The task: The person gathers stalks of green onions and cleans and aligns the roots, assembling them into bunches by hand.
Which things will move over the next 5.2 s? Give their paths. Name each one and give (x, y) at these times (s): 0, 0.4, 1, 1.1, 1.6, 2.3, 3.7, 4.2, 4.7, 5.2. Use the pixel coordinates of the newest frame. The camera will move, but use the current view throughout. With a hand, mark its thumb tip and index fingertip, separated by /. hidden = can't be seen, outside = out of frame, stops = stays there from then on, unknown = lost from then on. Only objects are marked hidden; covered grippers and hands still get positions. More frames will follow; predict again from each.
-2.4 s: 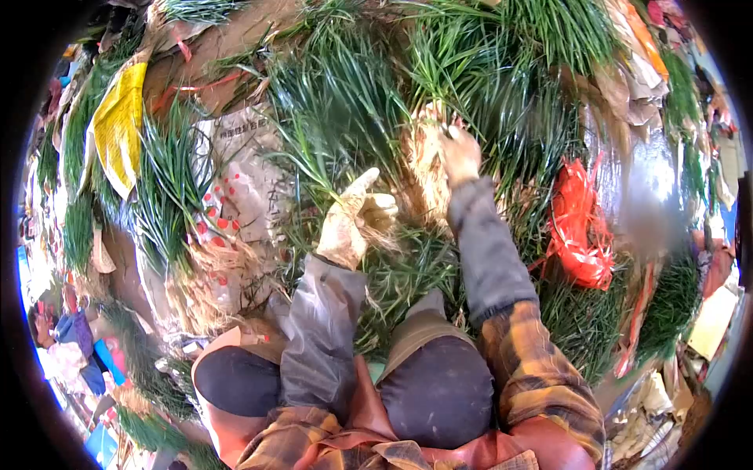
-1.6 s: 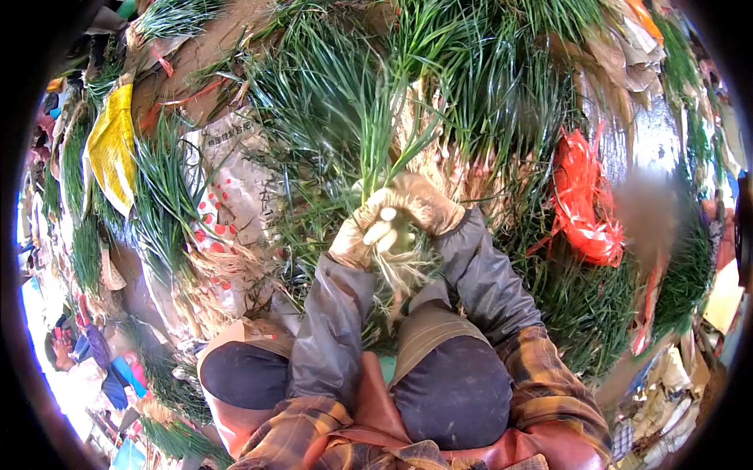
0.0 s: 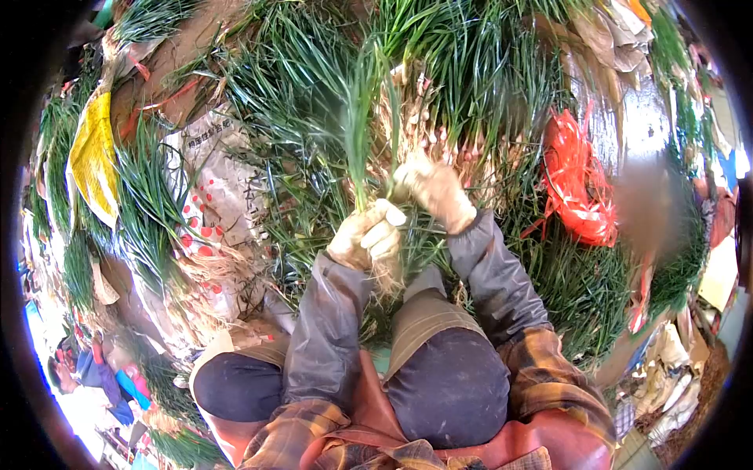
bunch of green onions: (360, 182) (271, 181) (264, 202) (249, 214) (252, 215) (280, 193) (243, 201) (274, 192) (273, 196) (234, 196)
left hand: (373, 206)/(394, 219) (303, 182)/(325, 162) (288, 191)/(297, 187) (280, 202)/(283, 196) (280, 205)/(287, 197) (313, 209)/(321, 210) (271, 204)/(282, 189) (305, 195)/(310, 191) (291, 204)/(309, 205) (251, 199)/(266, 190)
right hand: (414, 170)/(409, 170) (390, 150)/(394, 147) (324, 194)/(333, 164) (322, 200)/(327, 168) (311, 191)/(322, 186) (316, 178)/(316, 180) (359, 197)/(357, 189) (315, 196)/(315, 186) (316, 168)/(310, 172) (355, 187)/(351, 187)

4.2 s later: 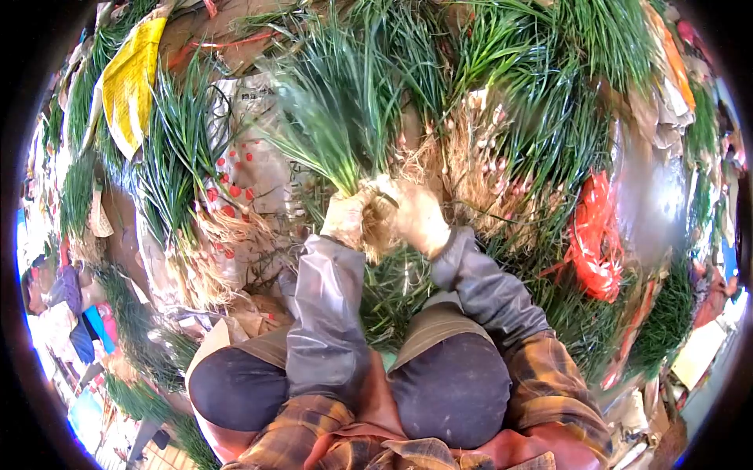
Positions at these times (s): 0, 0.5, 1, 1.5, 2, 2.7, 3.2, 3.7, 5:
bunch of green onions: (341, 170) (343, 174) (306, 161) (327, 161) (319, 159) (355, 163) (356, 169) (346, 171) (323, 171)
left hand: (373, 183)/(376, 180) (359, 188)/(378, 194) (326, 170)/(341, 166) (358, 170)/(364, 159) (339, 172)/(352, 151) (391, 184)/(391, 175) (387, 196)/(388, 189) (375, 193)/(377, 190) (347, 185)/(351, 182)
right hand: (386, 187)/(385, 177) (395, 161)/(386, 163) (411, 188)/(405, 188) (393, 156)/(397, 165) (407, 138)/(407, 140) (393, 170)/(382, 171) (399, 147)/(396, 151) (388, 167)/(388, 166) (389, 203)/(384, 197)

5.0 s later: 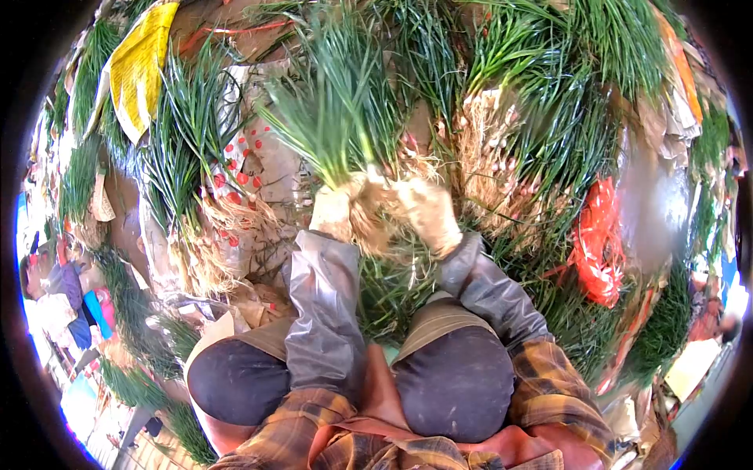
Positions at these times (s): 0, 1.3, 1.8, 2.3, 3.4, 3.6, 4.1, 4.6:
bunch of green onions: (335, 162) (356, 163) (353, 166) (357, 160) (280, 163) (326, 157) (321, 167) (332, 166)
left hand: (359, 177)/(363, 175) (383, 179)/(385, 177) (379, 184)/(376, 180) (378, 188)/(373, 175) (291, 168)/(306, 150) (356, 175)/(360, 167) (341, 180)/(350, 170) (354, 184)/(359, 176)
right hand: (400, 197)/(396, 191) (396, 167)/(395, 169) (389, 156)/(386, 163) (392, 177)/(392, 179) (411, 160)/(408, 162) (428, 158)/(422, 153) (404, 162)/(416, 147) (393, 184)/(399, 164)

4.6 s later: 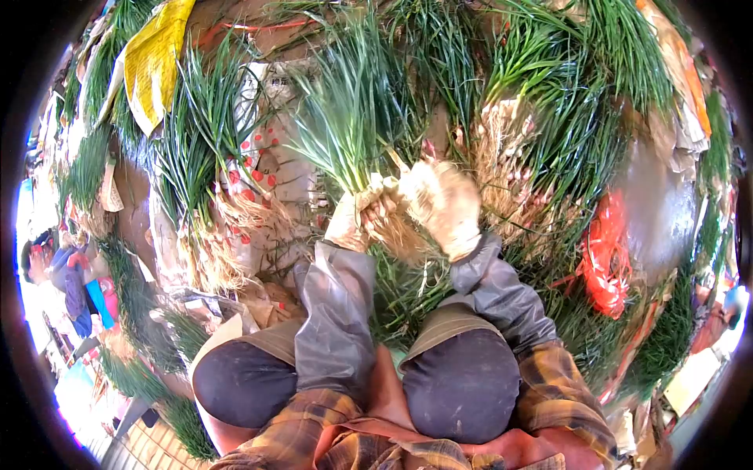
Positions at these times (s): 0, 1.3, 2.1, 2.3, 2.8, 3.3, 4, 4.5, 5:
bunch of green onions: (352, 168) (348, 165) (353, 170) (301, 155) (340, 162) (351, 163) (320, 161) (299, 161) (352, 174)
left hand: (373, 188)/(379, 180) (369, 186)/(375, 178) (373, 194)/(377, 194) (331, 170)/(340, 166) (366, 183)/(371, 165) (381, 187)/(381, 184) (352, 183)/(348, 172) (331, 176)/(331, 167) (378, 200)/(379, 199)
right hand: (414, 189)/(420, 170) (399, 180)/(399, 177) (418, 148)/(419, 151) (412, 197)/(412, 194) (419, 161)/(422, 159) (399, 179)/(395, 175) (406, 199)/(421, 182) (397, 206)/(397, 207) (400, 195)/(387, 186)

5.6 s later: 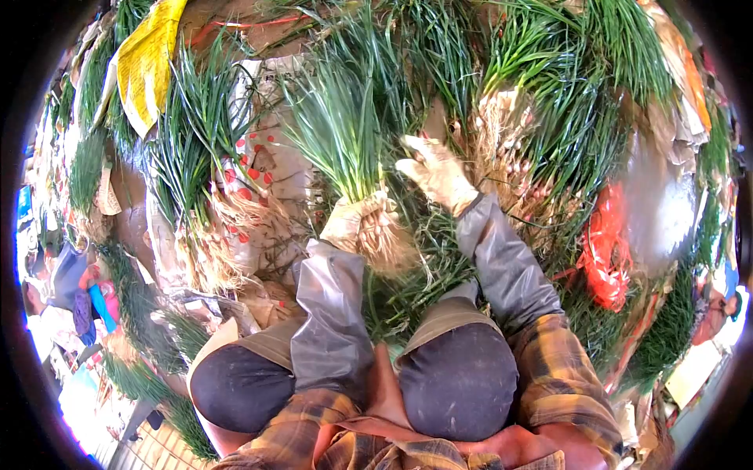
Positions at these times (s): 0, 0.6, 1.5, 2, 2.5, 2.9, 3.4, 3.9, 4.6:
bunch of green onions: (355, 174) (331, 169) (351, 168) (352, 168) (300, 161) (346, 167) (351, 171) (354, 176) (346, 171)
left hand: (380, 200)/(383, 194) (350, 194)/(362, 181) (366, 191)/(378, 181) (342, 192)/(354, 184) (299, 177)/(315, 155) (371, 181)/(376, 175) (377, 188)/(384, 175) (379, 190)/(386, 182) (356, 190)/(367, 190)
right hand: (408, 160)/(412, 146) (422, 181)/(419, 180) (411, 158)/(421, 132) (374, 157)/(352, 148) (400, 250)/(396, 240) (427, 166)/(428, 164) (403, 144)/(416, 142) (407, 152)/(406, 153) (399, 196)/(395, 193)

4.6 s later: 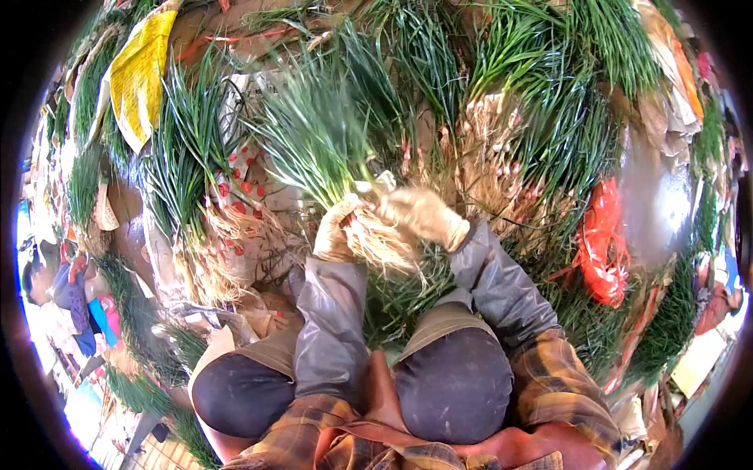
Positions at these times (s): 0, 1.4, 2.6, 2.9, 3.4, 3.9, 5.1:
left hand: (345, 201)/(357, 200) (349, 193)/(358, 179) (365, 199)/(372, 205) (359, 203)/(372, 207) (336, 207)/(356, 164) (341, 194)/(358, 182) (354, 202)/(366, 197)
right hand: (388, 205)/(385, 202) (402, 157)/(420, 162) (409, 199)/(398, 171) (402, 202)/(390, 196) (440, 239)/(446, 236) (427, 144)/(425, 147) (444, 129)/(426, 130)

